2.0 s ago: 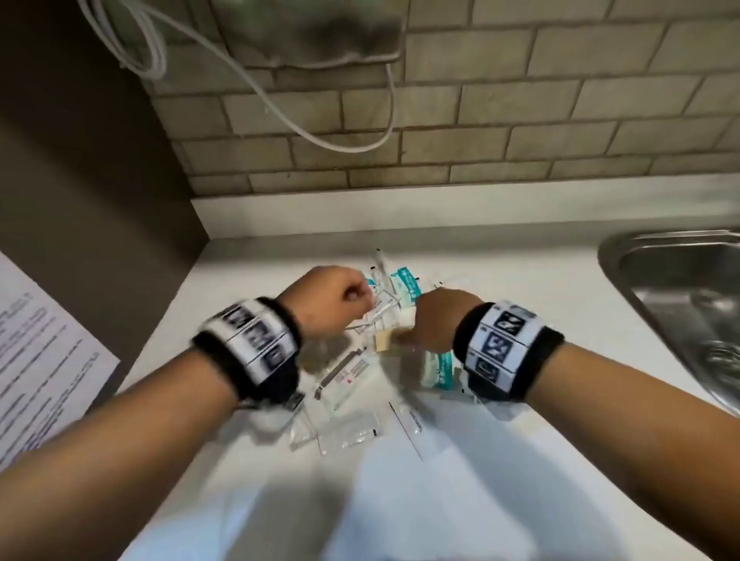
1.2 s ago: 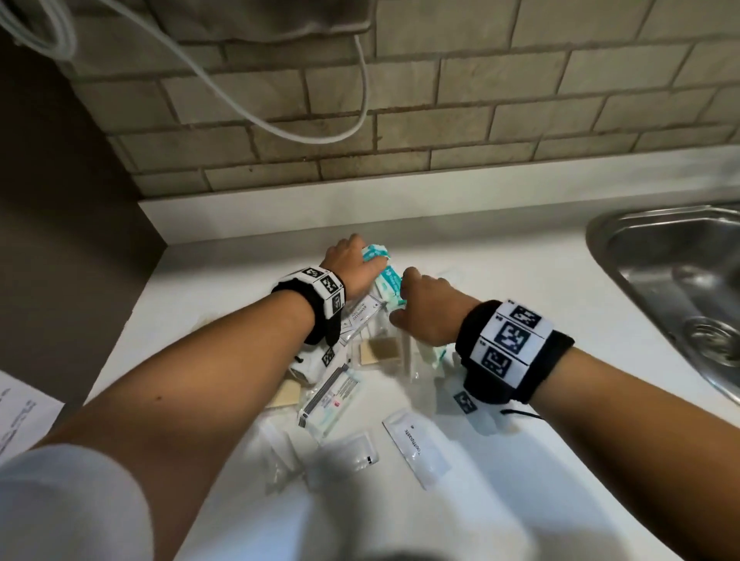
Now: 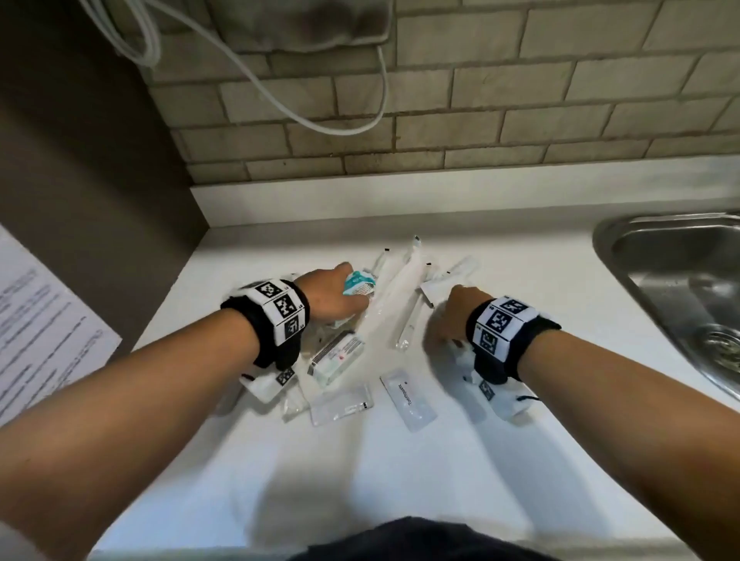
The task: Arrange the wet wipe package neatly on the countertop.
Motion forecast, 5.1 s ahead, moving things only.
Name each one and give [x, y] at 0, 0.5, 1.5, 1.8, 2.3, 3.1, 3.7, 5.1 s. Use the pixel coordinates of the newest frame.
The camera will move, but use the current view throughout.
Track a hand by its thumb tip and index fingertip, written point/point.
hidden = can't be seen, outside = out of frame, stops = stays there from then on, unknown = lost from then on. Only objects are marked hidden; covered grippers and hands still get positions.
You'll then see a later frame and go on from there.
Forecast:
teal wet wipe pack: [423, 270] [396, 259] [553, 276] [529, 296] [600, 294] [570, 348] [573, 355] [573, 355]
teal wet wipe pack: [414, 330] [393, 311] [585, 312] [577, 310] [565, 305] [565, 305] [554, 308] [562, 323]
teal wet wipe pack: [336, 356] [347, 340] hidden hidden [540, 275] [541, 276] [541, 276] [549, 304]
teal wet wipe pack: hidden [347, 323] [553, 237] [557, 251] [564, 245] [565, 243] [546, 230] [558, 271]
teal wet wipe pack: [360, 282] [345, 309] [532, 228] [539, 242] [541, 237] [541, 232] [525, 221] [559, 251]
left hand: [367, 301]/[351, 285] [341, 353]/[341, 310] [525, 265]/[522, 232] [530, 272]/[528, 246] [545, 270]/[530, 246] [545, 266]/[529, 238] [521, 254]/[508, 228] [548, 285]/[537, 270]
right hand: [440, 329]/[451, 323] [372, 284]/[394, 252] [559, 305]/[548, 266] [541, 320]/[522, 288] [583, 281]/[592, 266] [587, 337]/[598, 339] [572, 323]/[553, 298] [582, 337]/[562, 305]

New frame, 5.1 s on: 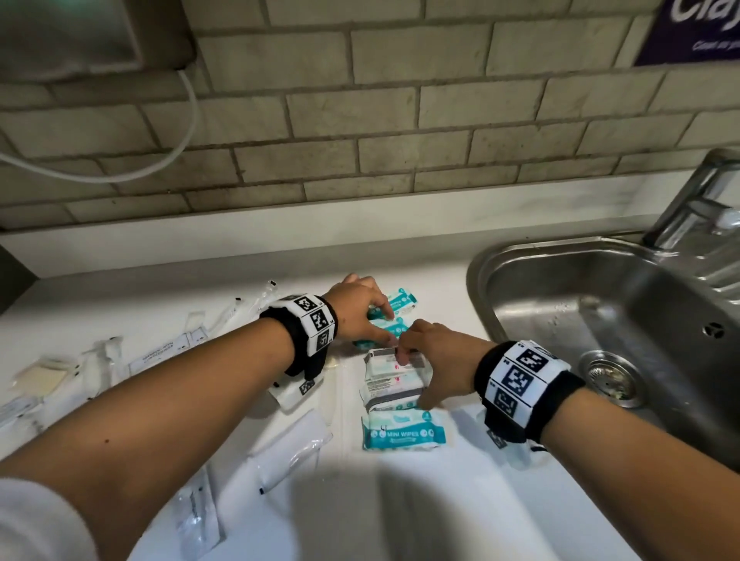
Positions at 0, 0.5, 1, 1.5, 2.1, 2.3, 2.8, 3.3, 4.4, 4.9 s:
teal wet wipe pack: [391, 364] [392, 372] [385, 351] [376, 344] [378, 326] [384, 346] [389, 353] [389, 353] [389, 353] [373, 357]
teal wet wipe pack: [395, 304] [391, 312] [391, 312] [391, 312] [391, 312] [391, 312] [382, 309] [378, 306] [377, 309] [386, 306]
left hand: [395, 339]/[391, 319] [388, 375]/[389, 353] [367, 329]/[361, 344] [365, 319]/[358, 337] [361, 304]/[357, 320] [377, 325]/[370, 339] [368, 327]/[354, 319] [378, 329]/[364, 315] [377, 322]/[367, 300] [373, 348]/[377, 341]
right hand: [418, 407]/[403, 366] [416, 406]/[406, 368] [418, 352]/[430, 372] [395, 389]/[397, 374] [406, 385]/[422, 375] [413, 383]/[415, 374] [394, 314]/[386, 303] [387, 317]/[373, 300] [390, 323]/[375, 307] [396, 400]/[382, 379]

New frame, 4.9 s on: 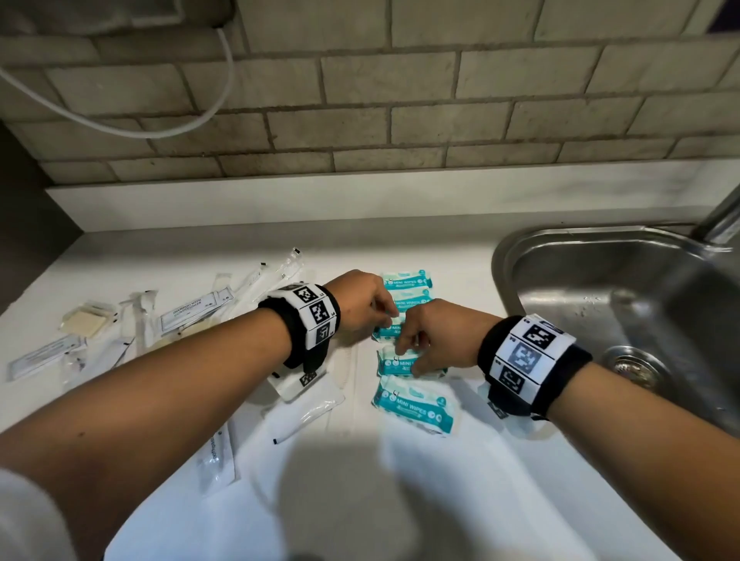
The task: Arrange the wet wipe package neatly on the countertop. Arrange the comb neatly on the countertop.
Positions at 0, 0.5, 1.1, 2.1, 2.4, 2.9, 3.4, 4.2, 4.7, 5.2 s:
teal wet wipe pack: [413, 406] [413, 406] [412, 406] [397, 384] [398, 383] [396, 385] [359, 381] stops
teal wet wipe pack: [400, 362] [395, 356] [381, 351] stops
teal wet wipe pack: [390, 329] [387, 328] [406, 323] [404, 321] [403, 321] [389, 322] stops
white comb in clear wrapper: [343, 399] [343, 399] [343, 399] [343, 399] [343, 399] [343, 399] [338, 384] [332, 363] [273, 255] [273, 260]
left hand: [391, 320]/[395, 314] [394, 321]/[396, 312] [395, 334]/[407, 302] [388, 338]/[402, 308] [391, 339]/[402, 308] [388, 310]/[396, 292] [297, 322]/[290, 301] [248, 324]/[240, 315] [235, 326]/[225, 278] [294, 293]/[279, 299]
right hand: [410, 371]/[397, 351] [406, 359]/[389, 344] [394, 408]/[391, 376] [407, 388]/[383, 364] [408, 387]/[384, 363] [405, 394]/[386, 364] [336, 345]/[351, 340] [322, 344]/[338, 338] [292, 267]/[297, 269] [288, 280]/[295, 280]

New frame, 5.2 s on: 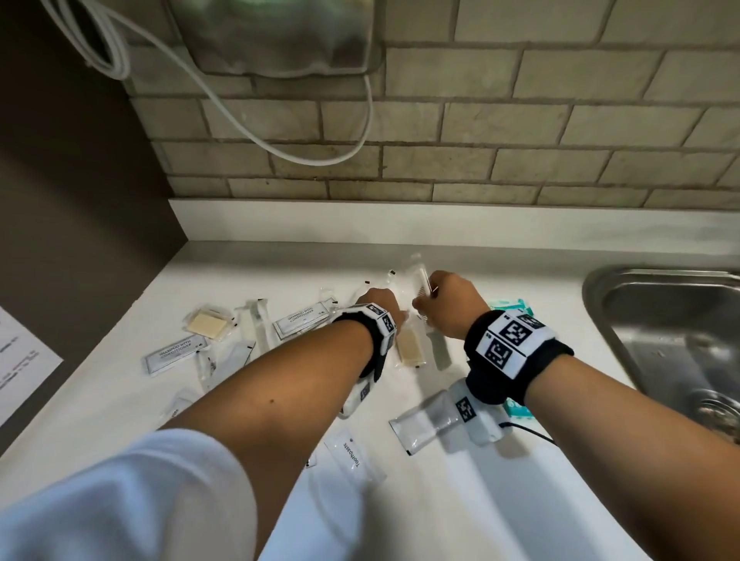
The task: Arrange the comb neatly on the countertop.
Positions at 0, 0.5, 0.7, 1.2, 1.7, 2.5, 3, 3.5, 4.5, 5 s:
white comb in clear wrapper: [421, 281] [425, 286] [413, 286] [297, 306] hidden hidden [244, 315] [308, 290] [359, 288] [347, 291]
white comb in clear wrapper: hidden hidden [385, 267] [209, 286] hidden hidden hidden hidden [304, 326] [322, 306]
left hand: [404, 312]/[385, 317] [405, 315]/[397, 310] [383, 278]/[381, 267] [221, 296]/[209, 278] [235, 364]/[201, 354] [231, 354]/[212, 334] [254, 393]/[227, 389] [239, 371]/[226, 366] [312, 357]/[304, 336] [323, 327]/[315, 319]
right hand: [418, 300]/[429, 301] [421, 303]/[426, 299] [411, 305]/[417, 303] [296, 321]/[309, 325] [260, 346]/[275, 339] [253, 352]/[267, 348] [262, 334]/[271, 331] [320, 310]/[323, 305] [366, 305]/[368, 311] [350, 309]/[356, 310]

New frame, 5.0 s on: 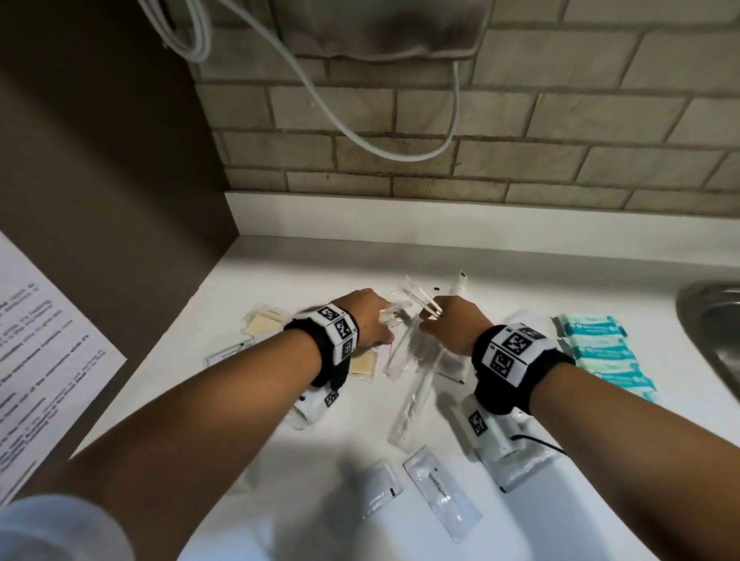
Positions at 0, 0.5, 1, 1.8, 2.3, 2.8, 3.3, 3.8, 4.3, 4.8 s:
white comb in clear wrapper: [423, 300] [425, 291] [455, 280] [460, 337] [436, 326] [425, 299] [408, 297] [435, 294] [529, 366] [534, 362]
white comb in clear wrapper: hidden hidden hidden [448, 382] [429, 371] [417, 334] [398, 331] [424, 321] [538, 375] [535, 373]
white comb in clear wrapper: [391, 313] [397, 291] [403, 267] [429, 315] [405, 304] [394, 282] [380, 274] [401, 278] [487, 314] [454, 298]
plain white sachet: [520, 463] [520, 463] [520, 463] [520, 463] [469, 441] [440, 417] stops
wrapped beige soap bar: hidden hidden hidden [515, 419] [471, 371] [432, 371] hidden hidden hidden hidden
small white sachet: [517, 324] [517, 324] [517, 324] [517, 324] [517, 324] [478, 316] hidden hidden hidden hidden
toothbrush in clear wrapper: [421, 382] [421, 382] [421, 382] [421, 382] [421, 382] [421, 382] [374, 437] [390, 375] [403, 325] hidden
left hand: [392, 336]/[382, 327] [410, 307]/[383, 311] [418, 286]/[395, 285] [459, 345]/[458, 333] [435, 331]/[436, 311] [424, 307]/[424, 282] [408, 302]/[411, 279] [431, 304]/[431, 280] [533, 331]/[484, 325] [491, 327]/[470, 319]
right hand: [423, 319]/[428, 320] [424, 306]/[431, 316] [449, 295]/[456, 303] [488, 393]/[496, 342] [466, 426]/[463, 384] [461, 335]/[483, 318] [397, 384]/[387, 345] [435, 328]/[432, 303] [528, 388]/[531, 388] [537, 357]/[542, 332]

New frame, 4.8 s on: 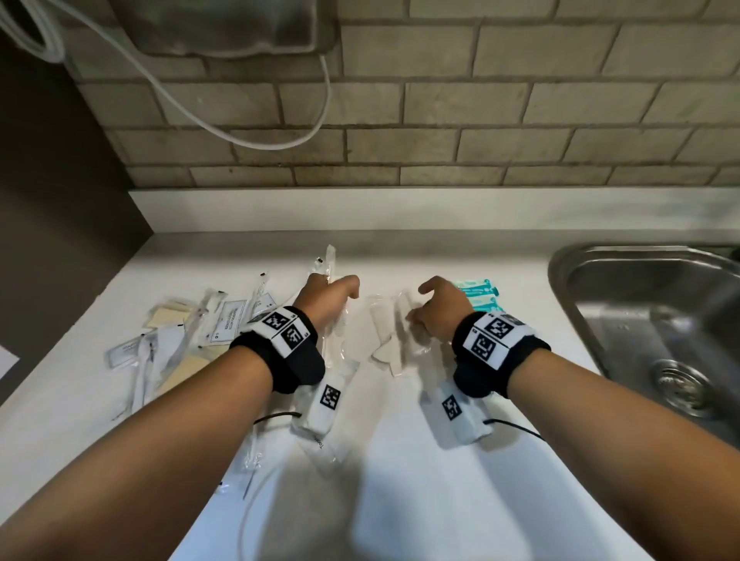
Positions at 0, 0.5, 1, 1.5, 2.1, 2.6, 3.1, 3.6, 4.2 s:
white comb in clear wrapper: [413, 324] [414, 319] [416, 315] [416, 315] hidden hidden hidden hidden [417, 301]
white comb in clear wrapper: [386, 332] [386, 332] [386, 332] [386, 332] hidden hidden [372, 324] [386, 338] [397, 346]
white comb in clear wrapper: [330, 272] [317, 264] [318, 253] [268, 270] [226, 256] [218, 250] [349, 274] [342, 302] [340, 357]
white comb in clear wrapper: [336, 330] [330, 320] [329, 308] [278, 331] [231, 315] [222, 306] [347, 335] [355, 333] [361, 354]
white toothpaste sachet: [321, 441] [321, 441] [321, 441] [305, 408] [288, 357] [256, 332] hidden hidden [236, 342]
plain white sachet: [337, 383] [337, 383] hidden hidden [319, 362] hidden hidden hidden hidden
left hand: [360, 294]/[351, 290] [331, 299]/[332, 279] [335, 286]/[329, 265] [286, 305]/[282, 280] [243, 294]/[246, 265] [239, 280]/[241, 260] [354, 308]/[347, 294] [348, 290]/[354, 302] [385, 320]/[380, 305]
right hand: [413, 318]/[421, 297] [410, 315]/[411, 312] [328, 401]/[328, 354] [315, 427]/[312, 390] [298, 372]/[298, 355] [268, 333]/[281, 304] [392, 360]/[386, 335] [378, 324]/[375, 305] [400, 275]/[397, 259]

